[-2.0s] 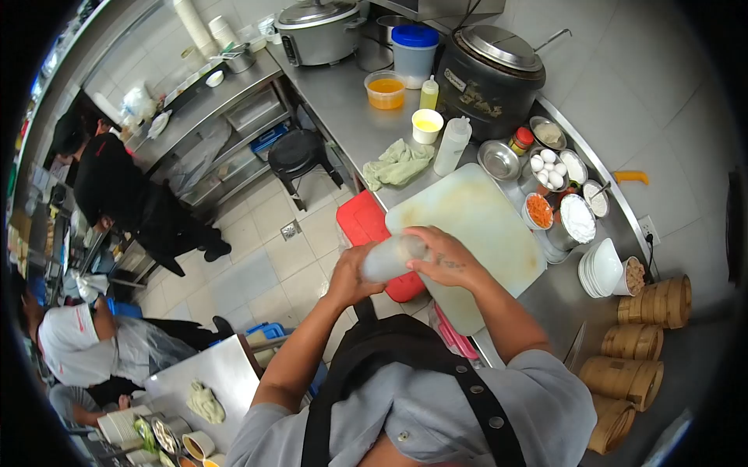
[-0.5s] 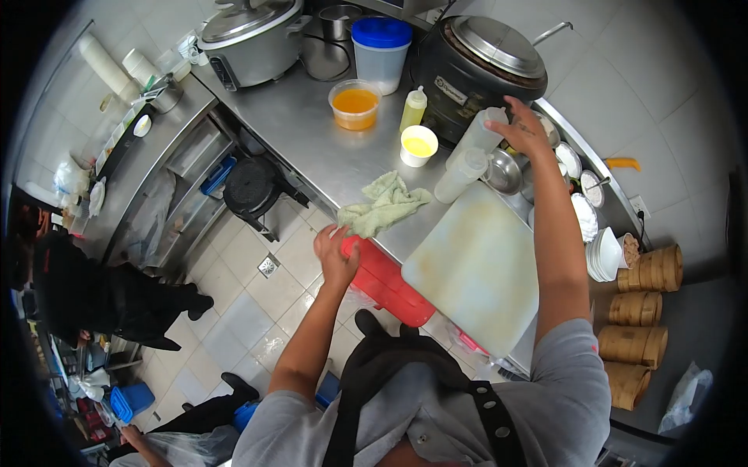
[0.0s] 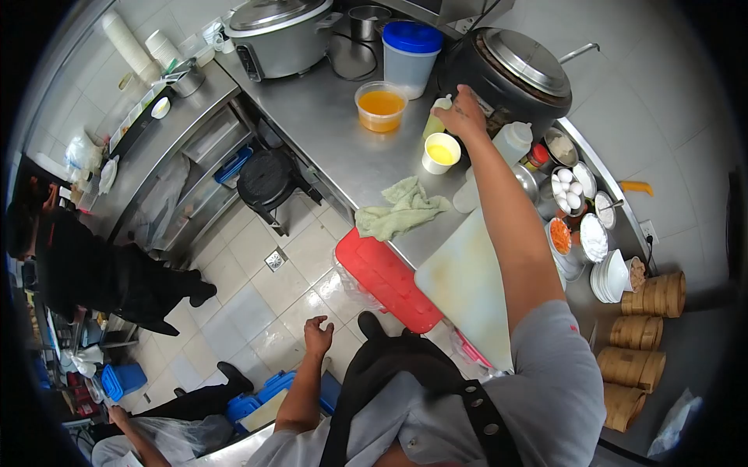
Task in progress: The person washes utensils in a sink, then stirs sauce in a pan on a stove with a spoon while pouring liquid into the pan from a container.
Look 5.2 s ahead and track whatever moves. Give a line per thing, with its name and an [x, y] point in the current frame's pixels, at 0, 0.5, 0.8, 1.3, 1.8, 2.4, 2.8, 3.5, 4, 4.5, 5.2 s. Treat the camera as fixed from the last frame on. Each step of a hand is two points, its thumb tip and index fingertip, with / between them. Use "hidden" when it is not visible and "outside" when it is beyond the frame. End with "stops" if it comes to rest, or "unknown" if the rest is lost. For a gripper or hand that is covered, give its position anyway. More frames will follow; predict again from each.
light green cloth: [401, 210] [401, 210] [401, 210] [401, 210] [377, 177] [382, 240] [416, 286] stops
left hand: [331, 326]/[325, 319] [307, 341]/[302, 337] [308, 333]/[302, 329] [308, 334]/[302, 330] [316, 389]/[308, 384] outside outside outside outside outside outside
right hand: [439, 109]/[460, 89] [442, 95]/[445, 95] [428, 93]/[432, 95] [424, 205]/[435, 197] [380, 195]/[391, 171] [386, 230]/[392, 200] outside outside outside outside outside

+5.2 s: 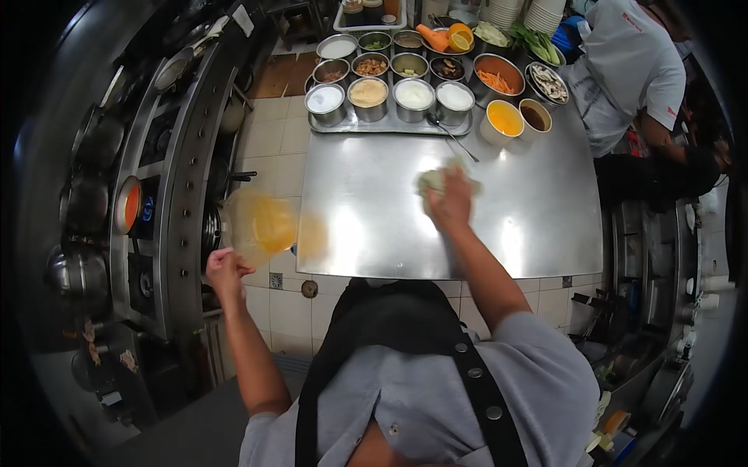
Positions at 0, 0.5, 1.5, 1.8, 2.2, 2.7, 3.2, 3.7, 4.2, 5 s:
pale green wiping cloth: [444, 184] [404, 231] [485, 228] stops
clear plastic tub of orange liquid: [261, 225] [354, 163] [373, 182] stops
steel cup of white liquid: [337, 49] [337, 49] [337, 49] [337, 49] [337, 49] [336, 50] [359, 58] [349, 44] [274, 40] [125, 253]
left hand: [232, 253]/[230, 251] [316, 177]/[313, 176] [225, 257]/[228, 256] [208, 309]/[214, 312] [208, 320]/[210, 322] [190, 286]/[193, 289] [193, 274]/[197, 276] [186, 272]/[188, 275] [187, 263]/[190, 270] [143, 325]/[144, 324]
right hand: [432, 189]/[447, 170] [394, 257]/[394, 230] [284, 228]/[287, 226] [222, 176]/[230, 185] [315, 53]/[328, 63] [344, 47]/[353, 49] [367, 58]/[376, 60] [352, 40]/[357, 46] [271, 34]/[273, 40] [112, 249]/[114, 251]

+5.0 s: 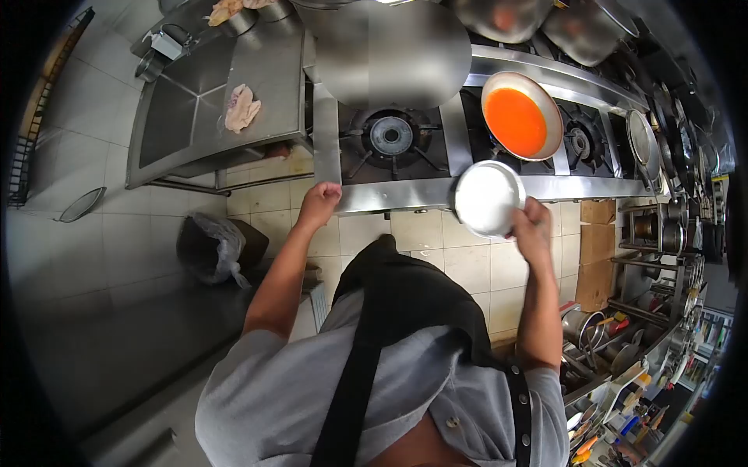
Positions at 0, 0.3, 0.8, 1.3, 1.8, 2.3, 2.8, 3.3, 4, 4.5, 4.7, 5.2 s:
steel cup of white liquid: [489, 198] [387, 182] [372, 181] [377, 179] [371, 182] stops
long metal spoon: hidden hidden hidden hidden hidden [639, 162] [645, 168] [644, 170] [642, 173] [667, 162] [681, 128] [479, 40]
left hand: [337, 194]/[339, 191] [335, 171]/[334, 164] [367, 191]/[372, 175] [381, 189]/[382, 180] [367, 172]/[368, 157] [384, 185]/[371, 180] [400, 225]/[393, 222] [416, 231]/[415, 231] [396, 247]/[391, 250] [322, 289]/[314, 284] [282, 291]/[277, 282] [229, 170]/[229, 165]
right hand: [515, 210]/[510, 212] [408, 184]/[414, 191] [387, 182]/[394, 184] [410, 187]/[416, 192] [620, 208]/[620, 213] [633, 168]/[636, 169] [642, 176]/[640, 178] [662, 185]/[660, 189] [638, 182]/[634, 185] [653, 181]/[656, 190] [661, 173]/[666, 181] [302, 93]/[314, 78]

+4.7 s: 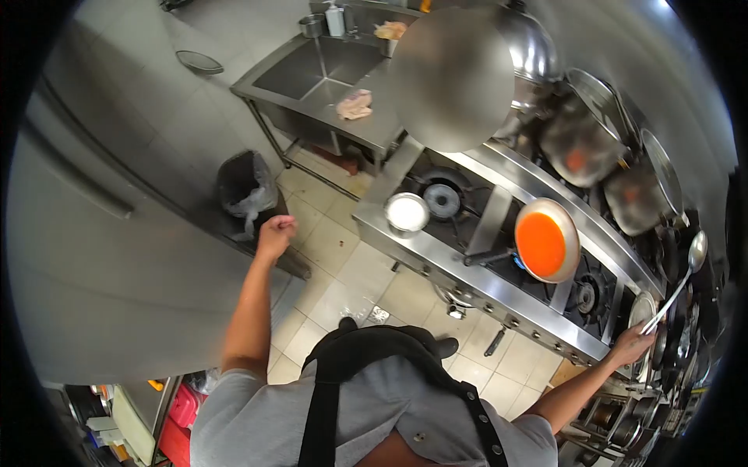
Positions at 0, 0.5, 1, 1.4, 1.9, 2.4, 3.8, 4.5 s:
long metal spoon: [678, 287] [535, 145] [350, 66] [346, 63] [335, 64] [312, 80] [316, 70] [304, 72]
blue-green sponge: hidden hidden hidden [313, 24] [313, 24] [313, 24] [343, 75] [327, 82]
left hand: [293, 228]/[294, 221] [328, 127]/[329, 125] [289, 88]/[290, 89] [326, 42]/[329, 42] [339, 49]/[338, 52] [313, 82]/[312, 86] [316, 73]/[321, 73] [298, 76]/[305, 78]
right hand: [643, 322]/[645, 334] [411, 112]/[423, 110] [362, 91]/[373, 89] [349, 79]/[358, 81] [330, 71]/[336, 76] [308, 23]/[311, 22] [343, 68]/[354, 69] [326, 78]/[331, 77]

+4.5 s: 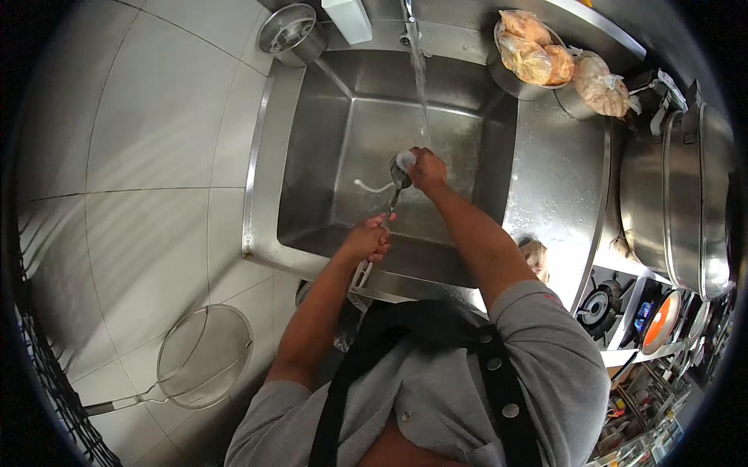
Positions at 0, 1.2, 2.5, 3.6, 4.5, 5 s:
long metal spoon: [388, 214] [380, 203] [389, 214] [354, 217] [403, 151] [410, 86]
blue-green sponge: [406, 161] [399, 123] [410, 144] [357, 108] [291, 31] [291, 31]
left hand: [385, 233]/[392, 217] [377, 215]/[387, 210] [382, 238]/[392, 226] [358, 230]/[364, 241] [405, 149]/[414, 151] [417, 79]/[419, 80]
right hand: [410, 167]/[412, 153] [397, 121]/[404, 132] [401, 138]/[410, 137] [357, 96]/[364, 87] [418, 94]/[408, 96] [410, 64]/[397, 65]

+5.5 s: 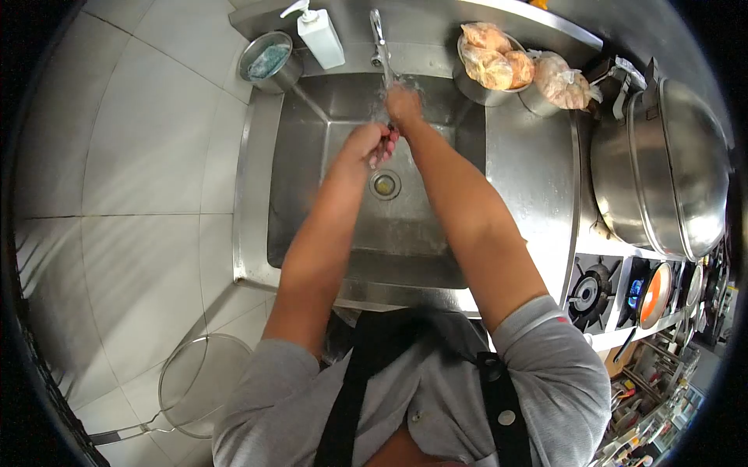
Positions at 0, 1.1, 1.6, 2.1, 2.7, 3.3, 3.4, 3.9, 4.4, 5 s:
long metal spoon: [389, 126] [407, 129] [403, 148] [441, 188] [462, 216] [473, 203] [458, 213] [378, 249] [357, 253] [365, 272]
pinkish rag: [518, 260] [518, 260] [518, 260] [518, 260] [518, 260] [518, 260] [518, 260] [563, 238] [476, 128] [505, 246]
left hand: [388, 132]/[391, 138] [393, 117]/[400, 123] [392, 128]/[400, 135] [378, 104]/[383, 111] [381, 76]/[374, 59] [464, 210]/[473, 216] [462, 220]/[467, 223] [386, 254]/[392, 259] [364, 265]/[370, 270] [373, 288]/[380, 289]
right hand: [388, 91]/[392, 91] [401, 121]/[397, 123] [403, 144]/[398, 146] [437, 206]/[439, 196] [476, 264]/[481, 237] [478, 246]/[487, 223] [487, 261]/[499, 235] [553, 244]/[578, 237] [488, 143]/[490, 127] [519, 266]/[517, 252]

